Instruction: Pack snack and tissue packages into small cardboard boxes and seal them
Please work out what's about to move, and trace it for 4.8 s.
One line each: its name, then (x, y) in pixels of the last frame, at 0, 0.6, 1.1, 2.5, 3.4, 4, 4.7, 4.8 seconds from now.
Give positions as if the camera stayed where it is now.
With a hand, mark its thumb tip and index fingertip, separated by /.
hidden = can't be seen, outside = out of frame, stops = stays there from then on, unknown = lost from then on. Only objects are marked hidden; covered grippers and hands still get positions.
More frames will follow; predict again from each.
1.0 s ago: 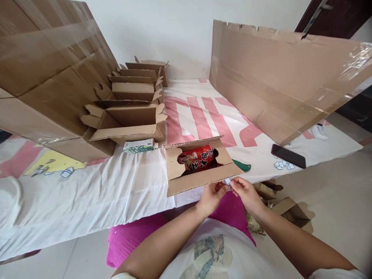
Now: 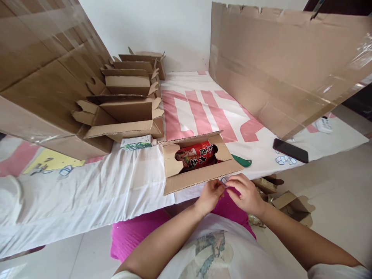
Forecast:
small white label sheet: (224, 181) (227, 184) (224, 183) (223, 186) (278, 160) hidden hidden hidden
left hand: (227, 185)/(222, 189) (227, 188)/(222, 191) (227, 189)/(222, 190) (224, 195)/(223, 191) (222, 197)/(218, 199) (183, 174)/(185, 172) (171, 178)/(159, 163) (179, 181)/(171, 163)
right hand: (229, 188)/(225, 188) (234, 181)/(232, 184) (235, 185)/(229, 186) (228, 180)/(226, 180) (280, 161)/(278, 161) (251, 147)/(249, 146) (228, 154)/(229, 155) (227, 155)/(225, 150)

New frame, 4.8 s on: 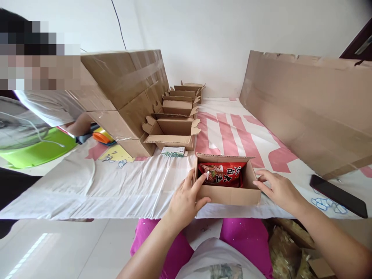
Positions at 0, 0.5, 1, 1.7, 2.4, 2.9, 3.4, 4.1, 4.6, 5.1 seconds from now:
small cardboard box: (226, 180) (227, 182) (226, 177) (222, 175) (222, 175) (227, 176) (222, 178) (164, 163) (157, 159) (157, 159)
red snack packet: (222, 174) (222, 174) (222, 174) (222, 174) (222, 174) (222, 174) (218, 187) (266, 152) (227, 187) (230, 188)
left hand: (206, 194)/(203, 175) (201, 200)/(199, 199) (205, 197)/(206, 180) (205, 207)/(209, 201) (194, 195)/(195, 192) (206, 197)/(206, 188) (206, 204)/(206, 201) (142, 182)/(141, 182) (172, 193)/(173, 186) (217, 192)/(207, 173)
right hand: (256, 180)/(253, 174) (248, 179)/(249, 162) (243, 167)/(240, 165) (238, 196)/(237, 199) unknown

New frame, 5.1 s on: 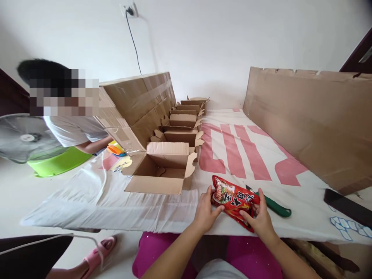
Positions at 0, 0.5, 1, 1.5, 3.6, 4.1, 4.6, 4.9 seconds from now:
red snack packet: (234, 201) (238, 177) (235, 147) (216, 202) (178, 183) (181, 181) (179, 185) (190, 180)
left hand: (220, 206)/(211, 186) (223, 181)/(222, 177) (228, 152)/(223, 146) (208, 208)/(204, 198) (187, 186)/(169, 179) (187, 188)/(171, 180) (172, 192)/(154, 185) (184, 188)/(168, 178)
right hand: (241, 208)/(258, 190) (246, 185)/(246, 179) (242, 148)/(242, 146) (229, 214)/(221, 198) (229, 201)/(227, 199) unknown

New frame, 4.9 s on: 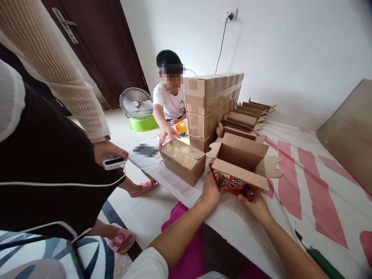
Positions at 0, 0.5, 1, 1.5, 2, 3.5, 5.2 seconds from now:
tape-covered cardboard box with purple pack: (183, 161) (183, 161) (183, 161) (183, 161) (183, 161) (183, 161) (292, 244)
left hand: (224, 187)/(213, 171) (226, 181)/(216, 164) (226, 184)/(212, 170) (221, 181)/(213, 171) (222, 181)/(215, 175) (161, 160)/(158, 158) (186, 168)/(177, 162)
right hand: (239, 194)/(247, 185) (242, 184)/(248, 180) unknown

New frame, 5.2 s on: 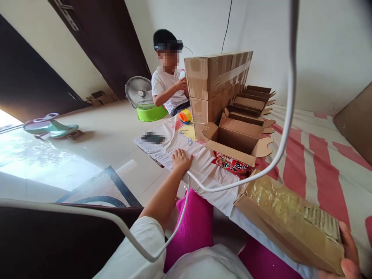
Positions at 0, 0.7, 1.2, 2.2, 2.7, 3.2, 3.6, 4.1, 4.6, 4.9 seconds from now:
green utility knife: (336, 252) (336, 252) (336, 252) (266, 187) (269, 193) (293, 202) (313, 210) (311, 209) (312, 205) (315, 203)
tape-covered cardboard box with purple pack: (291, 221) (281, 209) (278, 208) (275, 208) (275, 209) (276, 204) (277, 206) (275, 202) (273, 200) (276, 201)
left hand: (191, 154)/(182, 148) (254, 202)/(254, 176) (253, 210)/(252, 194) (251, 206)/(252, 195) (252, 207)/(252, 195) (252, 206)/(252, 194) (251, 205)/(252, 194) (251, 205)/(252, 194) (249, 202)/(251, 191) (251, 204)/(254, 193)
right hand: (337, 255)/(339, 224) (307, 237)/(309, 216) (336, 234)/(332, 224) (283, 194)/(268, 181) (295, 200)/(271, 187) unknown

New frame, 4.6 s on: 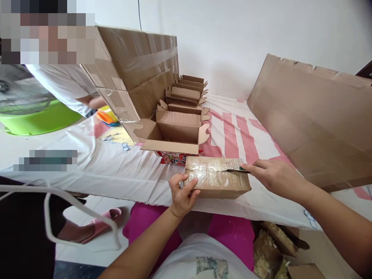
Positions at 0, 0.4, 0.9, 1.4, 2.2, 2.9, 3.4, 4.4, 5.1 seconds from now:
green utility knife: (238, 170) (239, 168) (241, 171) (247, 177) (256, 187) stops
tape-covered cardboard box with purple pack: (217, 177) (218, 177) (217, 177) (217, 177) (220, 185) (216, 180) stops
left hand: (197, 190)/(197, 179) (199, 190)/(199, 180) (199, 190)/(199, 181) (198, 190)/(199, 180) (197, 193)/(198, 193) (188, 191)/(187, 170) (186, 189)/(186, 174) (186, 182)/(189, 176) (186, 184)/(187, 179)
right hand: (257, 170)/(242, 166) (254, 169)/(241, 164) (253, 170)/(235, 169) unknown

